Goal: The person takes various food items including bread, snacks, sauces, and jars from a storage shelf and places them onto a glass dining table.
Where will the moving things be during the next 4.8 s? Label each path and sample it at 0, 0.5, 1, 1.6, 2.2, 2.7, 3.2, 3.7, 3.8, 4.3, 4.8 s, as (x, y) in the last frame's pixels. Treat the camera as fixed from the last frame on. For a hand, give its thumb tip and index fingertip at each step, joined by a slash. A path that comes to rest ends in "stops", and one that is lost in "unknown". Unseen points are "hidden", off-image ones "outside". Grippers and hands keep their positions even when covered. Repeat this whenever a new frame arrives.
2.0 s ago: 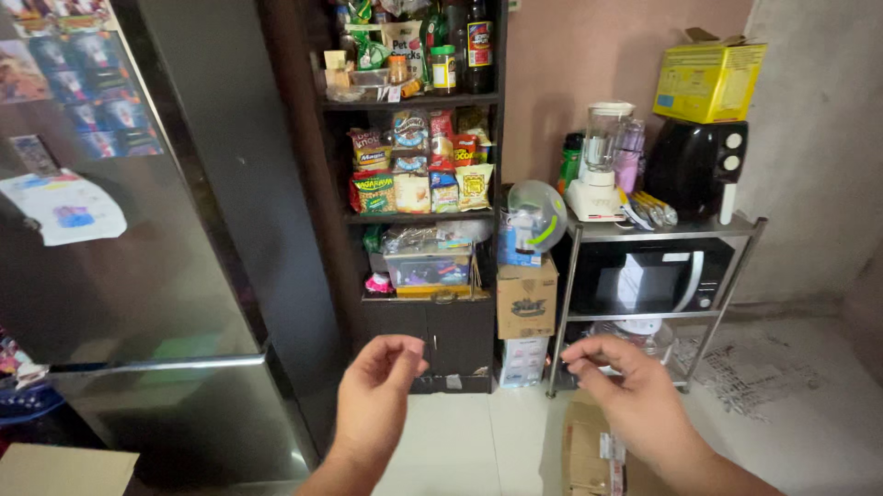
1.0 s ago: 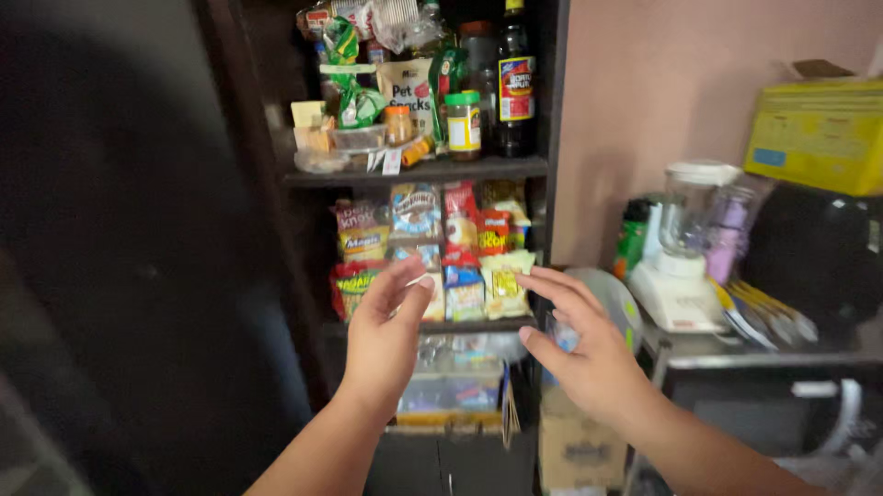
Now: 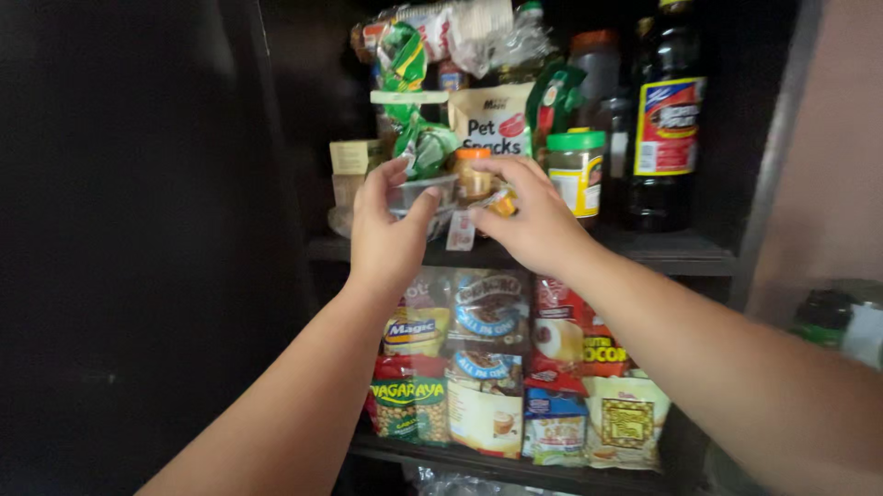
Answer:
green Milo bag with clip: (417, 124) (428, 125) (396, 138) (408, 201) (394, 191) (430, 173) (370, 194) (380, 196) (384, 194) (404, 193) (494, 194)
brown and white opened sachet: hidden hidden hidden hidden (428, 130) (365, 143) (315, 168) (322, 170) (324, 169) (336, 172) (412, 174)
small white sachets: (461, 230) (461, 230) (461, 230) (461, 230) (461, 230) (461, 230) (461, 230) (464, 228) (466, 226) (493, 166) (625, 231)
left hand: (433, 196)/(404, 163) (415, 172)/(393, 158) (399, 161)/(370, 140) (412, 237)/(382, 196) (395, 232)/(395, 216) (420, 222)/(423, 198) (373, 233)/(375, 215) (379, 234)/(383, 218) (380, 234)/(383, 217) (395, 242)/(399, 224) (474, 257)/(477, 237)
right hand: (476, 217)/(480, 168) (425, 135)/(443, 140) (418, 136)/(413, 143) (432, 173)/(411, 175) (444, 133)/(435, 126) (408, 139)/(404, 151) (512, 224)/(474, 206) (478, 233)/(471, 222) (474, 234)/(465, 216) (494, 170)/(489, 146) (619, 190)/(600, 194)

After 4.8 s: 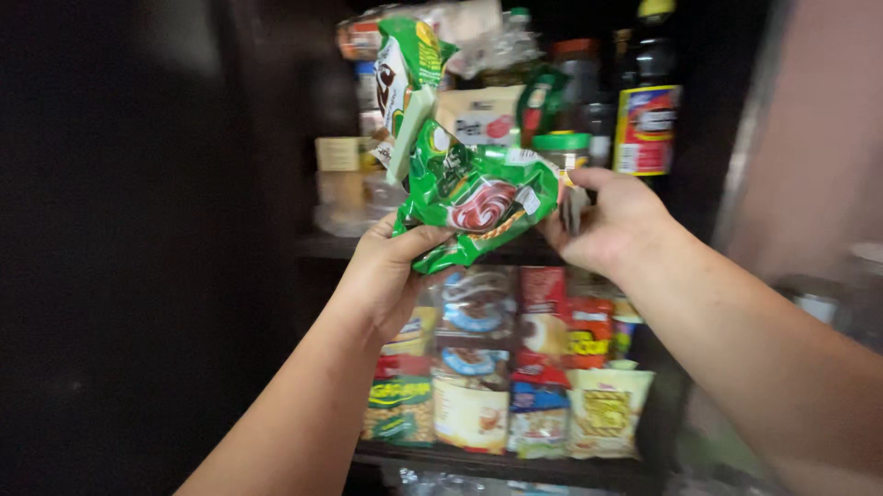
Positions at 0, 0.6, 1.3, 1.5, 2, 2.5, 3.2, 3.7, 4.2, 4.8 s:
green Milo bag with clip: (458, 172) (684, 269) hidden hidden hidden hidden hidden hidden hidden hidden
brown and white opened sachet: (382, 154) (576, 234) hidden hidden hidden hidden hidden hidden hidden hidden
small white sachets: (573, 207) outside hidden hidden hidden hidden hidden hidden hidden hidden
left hand: (442, 230)/(445, 212) (660, 352)/(660, 323) unknown
right hand: (566, 168)/(550, 172) outside unknown

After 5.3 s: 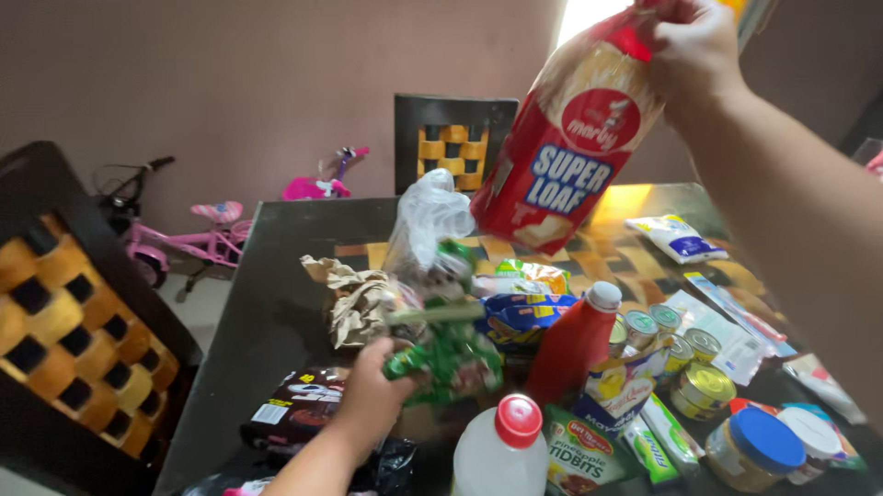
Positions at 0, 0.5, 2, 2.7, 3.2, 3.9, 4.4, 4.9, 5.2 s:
green Milo bag with clip: (448, 335) (484, 354) (422, 364) (422, 364) hidden hidden hidden hidden hidden
bread loaf in red bag: (573, 145) (602, 162) (573, 159) (573, 159) hidden hidden hidden hidden hidden
left hand: (422, 382)/(413, 357) (458, 387)/(450, 350) (573, 186)/(531, 170) (288, 341)/(232, 291) unknown
right hand: (636, 28)/(638, 15) (631, 77)/(632, 77) (557, 191)/(543, 140) (443, 277)/(385, 190) unknown

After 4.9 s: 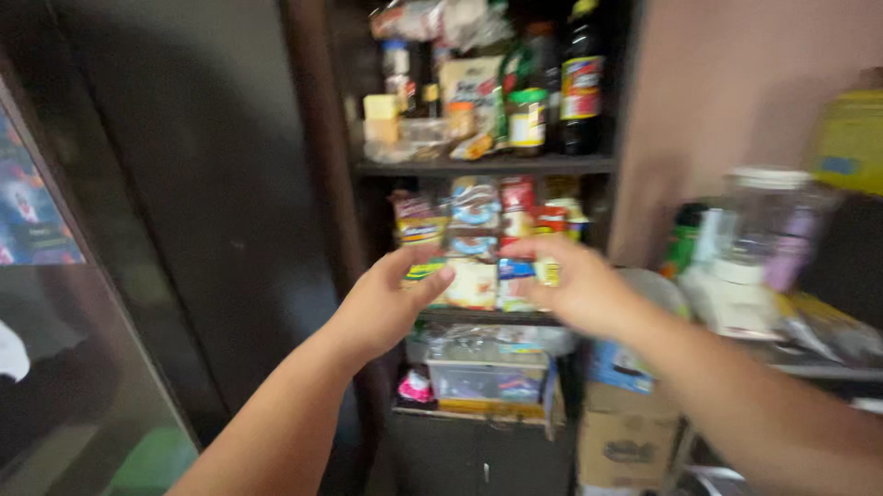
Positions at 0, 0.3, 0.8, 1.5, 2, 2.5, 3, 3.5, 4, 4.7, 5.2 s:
stacked clear plastic tubs: (424, 136) (424, 136) (413, 149) (425, 164) (349, 188) (338, 206) (369, 201) (389, 198) (406, 206) (345, 274) outside
small clear plastic bag of food: (388, 152) (388, 152) (388, 152) (388, 152) (374, 151) (361, 150) (367, 169) (390, 163) (415, 175) (345, 234) outside
rolled orange packet: (473, 146) (473, 146) (473, 146) (473, 146) (473, 146) (473, 146) (472, 153) (471, 160) (459, 147) (379, 194) (76, 404)
left hand: (447, 281)/(434, 259) (436, 209)/(424, 203) (428, 180)/(425, 185) (408, 138)/(434, 154) (332, 162)/(346, 176) (318, 175)/(334, 192) (345, 171)/(365, 185) (367, 167)/(383, 180) (394, 179)/(407, 194) (334, 243)/(337, 256) outside
right hand: (512, 298)/(508, 260) (481, 191)/(477, 172) (435, 154)/(436, 147) (444, 183)/(446, 173) (374, 163)/(380, 152) (367, 155)/(368, 142) (399, 147)/(393, 145) (467, 156)/(474, 147) (496, 130)/(489, 130) (428, 174)/(420, 171) (176, 331)/(151, 338)

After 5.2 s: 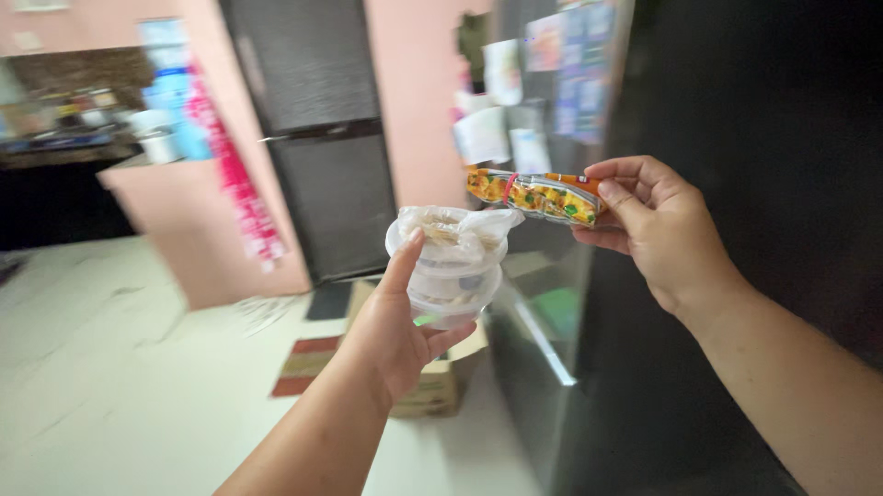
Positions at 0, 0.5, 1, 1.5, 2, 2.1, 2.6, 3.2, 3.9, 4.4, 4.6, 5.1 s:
stacked clear plastic tubs: (446, 280) (105, 305) outside outside outside outside hidden hidden hidden hidden hidden hidden
small clear plastic bag of food: (455, 231) (140, 258) outside outside outside outside hidden hidden hidden hidden hidden hidden
rolled orange packet: (535, 194) (210, 207) outside outside outside outside hidden hidden hidden hidden hidden hidden
left hand: (413, 231)/(440, 250) (16, 265)/(106, 281) outside outside outside outside unknown
right hand: (606, 183)/(589, 178) (243, 189)/(235, 182) outside outside outside outside outside unknown

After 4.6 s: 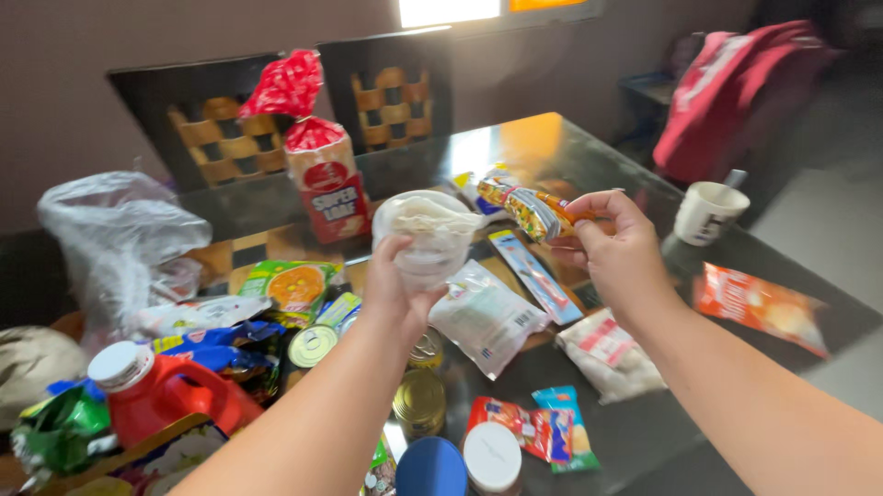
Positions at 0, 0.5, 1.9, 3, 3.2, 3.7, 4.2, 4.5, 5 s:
stacked clear plastic tubs: (422, 245) (381, 246) hidden hidden hidden hidden hidden hidden hidden
small clear plastic bag of food: (430, 216) (386, 229) hidden hidden hidden hidden hidden hidden hidden
rolled orange packet: (530, 209) (433, 226) hidden hidden hidden hidden hidden hidden hidden
left hand: (406, 238)/(420, 230) (366, 238)/(369, 244) unknown
right hand: (578, 221)/(571, 212) (457, 226)/(453, 224) outside unknown

